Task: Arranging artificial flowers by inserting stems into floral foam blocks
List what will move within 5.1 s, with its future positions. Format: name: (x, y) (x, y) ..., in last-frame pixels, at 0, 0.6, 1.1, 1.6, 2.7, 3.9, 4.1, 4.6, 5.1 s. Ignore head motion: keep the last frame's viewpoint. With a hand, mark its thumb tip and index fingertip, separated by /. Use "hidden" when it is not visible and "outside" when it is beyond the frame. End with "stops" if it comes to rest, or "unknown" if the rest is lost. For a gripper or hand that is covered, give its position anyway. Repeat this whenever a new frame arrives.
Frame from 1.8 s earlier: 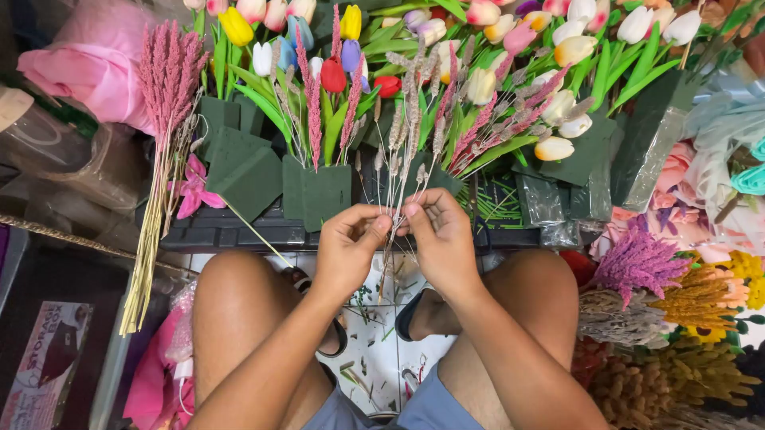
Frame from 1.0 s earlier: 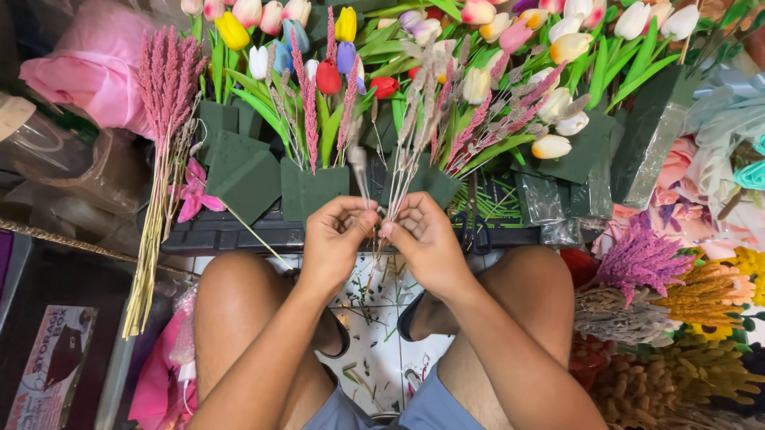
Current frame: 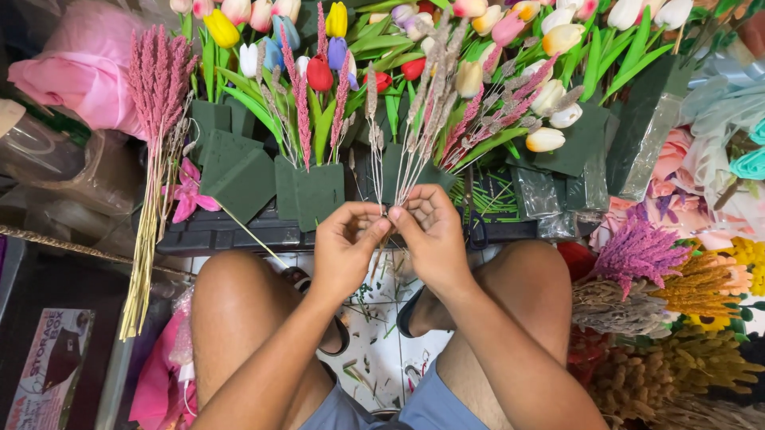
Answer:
bunch of dried grey grass stems: (417, 134) (378, 131) (396, 132) (422, 131) (363, 153) stops
small sprig of dried grey grass: (375, 149) (338, 154) (274, 159) (188, 131) (321, 129) (439, 174) (583, 158) (611, 145) (581, 127)
foam block with cream tulips and pink spikes: (424, 174) (424, 174) (424, 174) (424, 174) (424, 174) (424, 174) (424, 183) (443, 207) (431, 223)
left hand: (389, 223)/(382, 209) (375, 215)/(370, 208) (345, 213)/(342, 214) (275, 179)/(267, 181) (335, 196)/(330, 189) (412, 210)/(415, 201) (414, 188)/(397, 149) (437, 216)/(425, 183) (421, 232)/(414, 204)
right hand: (398, 210)/(406, 196) (378, 226)/(379, 220) (370, 225)/(372, 222) (391, 218)/(388, 213) (371, 222)/(370, 216) (422, 203)/(419, 197) (502, 188)/(502, 186) (550, 187)/(549, 184) (487, 180)/(502, 173)

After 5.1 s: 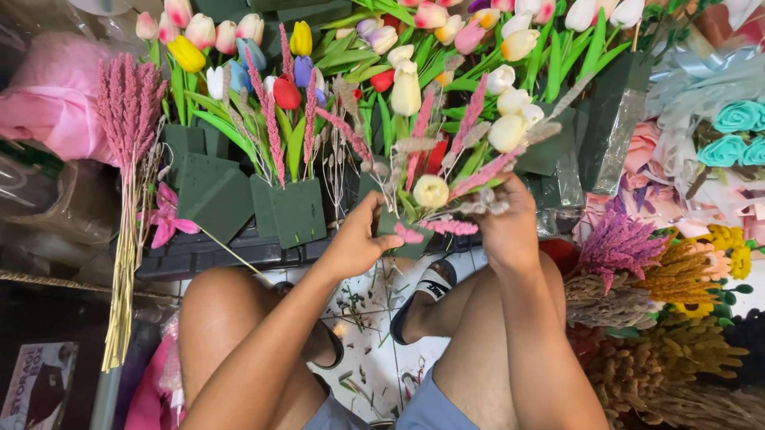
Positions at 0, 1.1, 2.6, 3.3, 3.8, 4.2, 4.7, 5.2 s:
small sprig of dried grey grass: (544, 129) hidden (542, 126) (401, 155) hidden hidden hidden hidden
foam block with cream tulips and pink spikes: (404, 233) (385, 251) (381, 204) stops
foam block with red, blue and purple tulips: (298, 211) (298, 211) (298, 211) (295, 218) (347, 271) (357, 287) (350, 291) (346, 288)
left hand: (401, 241)/(392, 213) (381, 261)/(367, 230) (387, 207)/(363, 183) (287, 219)/(270, 204) (347, 274)/(331, 252) (356, 285)/(338, 259) stops
right hand: (459, 185)/(473, 178) (411, 171)/(419, 157) (480, 179)/(483, 176) (385, 208)/(385, 205) (376, 207)/(386, 178) (381, 198)/(390, 177) (397, 190)/(402, 178) (402, 169)/(404, 164)

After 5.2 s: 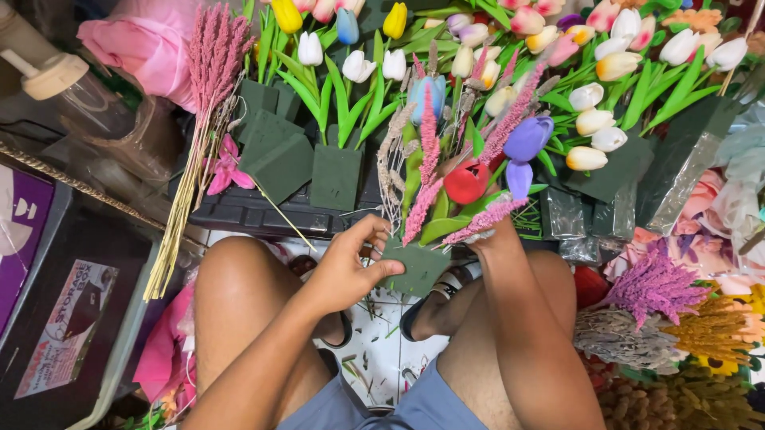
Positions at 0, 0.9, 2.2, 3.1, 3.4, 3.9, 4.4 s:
small sprig of dried grey grass: hidden (452, 140) (360, 184) (400, 244) (400, 247) (325, 154) (408, 195)
foam block with red, blue and purple tulips: (415, 268) (388, 199) (393, 191) stops
dark blue-handled scissors: hidden hidden (499, 232) (471, 296) (486, 297) (497, 230) (497, 242)
left hand: (401, 268)/(391, 236) (388, 202)/(346, 170) (419, 194)/(417, 188) (450, 242)/(459, 239) (453, 243)/(462, 240) (366, 180)/(358, 174) (423, 231)/(421, 220)
right hand: (473, 166)/(476, 162) (446, 187)/(447, 182) (495, 249)/(517, 234) (460, 299)/(447, 304) (475, 291)/(459, 299) (485, 256)/(510, 247) (410, 252)/(407, 245)

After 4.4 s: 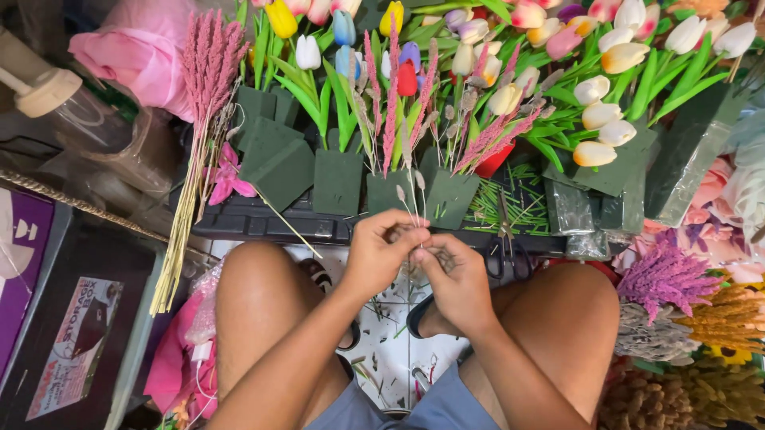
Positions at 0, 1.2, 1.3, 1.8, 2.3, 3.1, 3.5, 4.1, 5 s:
small sprig of dried grey grass: (412, 197) (507, 88) (508, 90) (481, 97) (477, 97) (479, 100) (479, 100) (482, 103) (467, 106)
foam block with red, blue and purple tulips: (390, 193) (452, 272) stops
left hand: (429, 233)/(427, 222) (422, 273)/(422, 252) (427, 278)/(427, 257) (422, 278)/(418, 256) (424, 278)/(420, 258) (421, 276)/(417, 256) (423, 280)/(419, 259) (421, 279)/(419, 258) (418, 274)/(415, 255)
right hand: (417, 255)/(413, 248) (486, 205)/(485, 193) (478, 203)/(476, 191) (466, 211)/(465, 202) (474, 228)/(473, 220) (467, 236)/(468, 227) (465, 239)/(466, 230) (463, 245)/(464, 236) (459, 248)/(461, 238)

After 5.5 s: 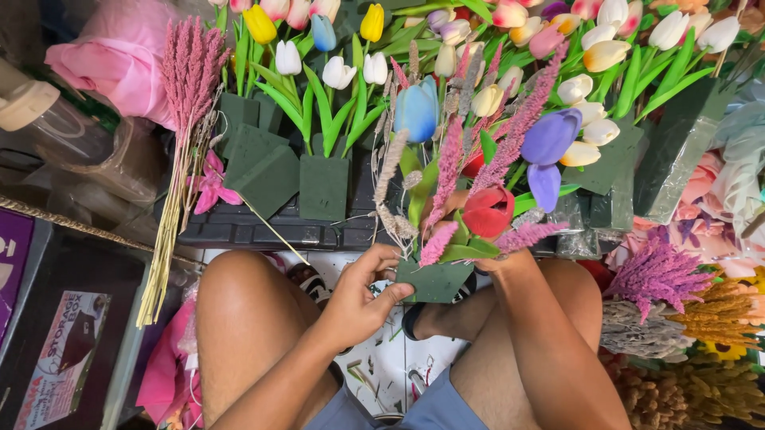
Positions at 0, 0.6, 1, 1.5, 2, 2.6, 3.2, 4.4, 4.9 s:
small sprig of dried grey grass: (461, 110) (460, 109) (454, 107) (439, 117) (436, 115) hidden hidden hidden hidden
foam block with red, blue and purple tulips: (433, 281) (433, 284) (433, 278) (428, 274) (425, 272) (373, 207) (375, 218) (325, 196) (326, 194)
left hand: (404, 282)/(400, 261) (407, 285)/(400, 265) (407, 281)/(402, 263) (399, 277)/(395, 259) (397, 275)/(391, 258) (351, 216)/(346, 197) (355, 224)/(349, 210) (310, 198)/(306, 182) (317, 200)/(293, 177)
right hand: (448, 253)/(450, 242) (436, 233)/(440, 218) (429, 224)/(435, 208) (443, 232)/(439, 202) (437, 222)/(438, 203) (431, 191)/(422, 184) (405, 214)/(404, 197) (386, 218)/(390, 215) (384, 227)/(383, 221)

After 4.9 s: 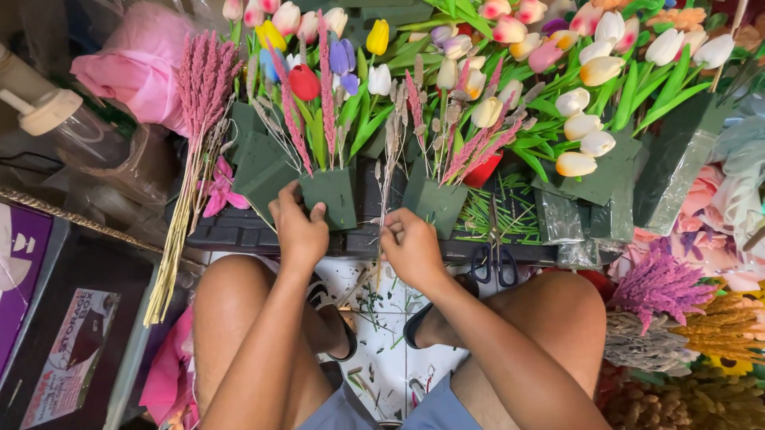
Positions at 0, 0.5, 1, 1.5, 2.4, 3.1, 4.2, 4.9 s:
bunch of dried grey grass stems: (390, 167) (396, 145) (424, 127) (421, 136) (428, 146) (429, 147) (433, 148) (424, 143)
left hand: (320, 206)/(297, 183) (376, 197)/(380, 186) (399, 192)/(402, 188) (393, 197)/(396, 192) (403, 202)/(406, 200) (396, 201)/(405, 201) (401, 204)/(409, 203) (384, 196)/(391, 194)
right hand: (384, 232)/(383, 227) (390, 223)/(387, 216) (413, 196)/(407, 189) (416, 192)/(409, 191) (413, 195)/(409, 189) (412, 199)/(408, 197) (420, 198)/(414, 201) (406, 200)/(401, 196)

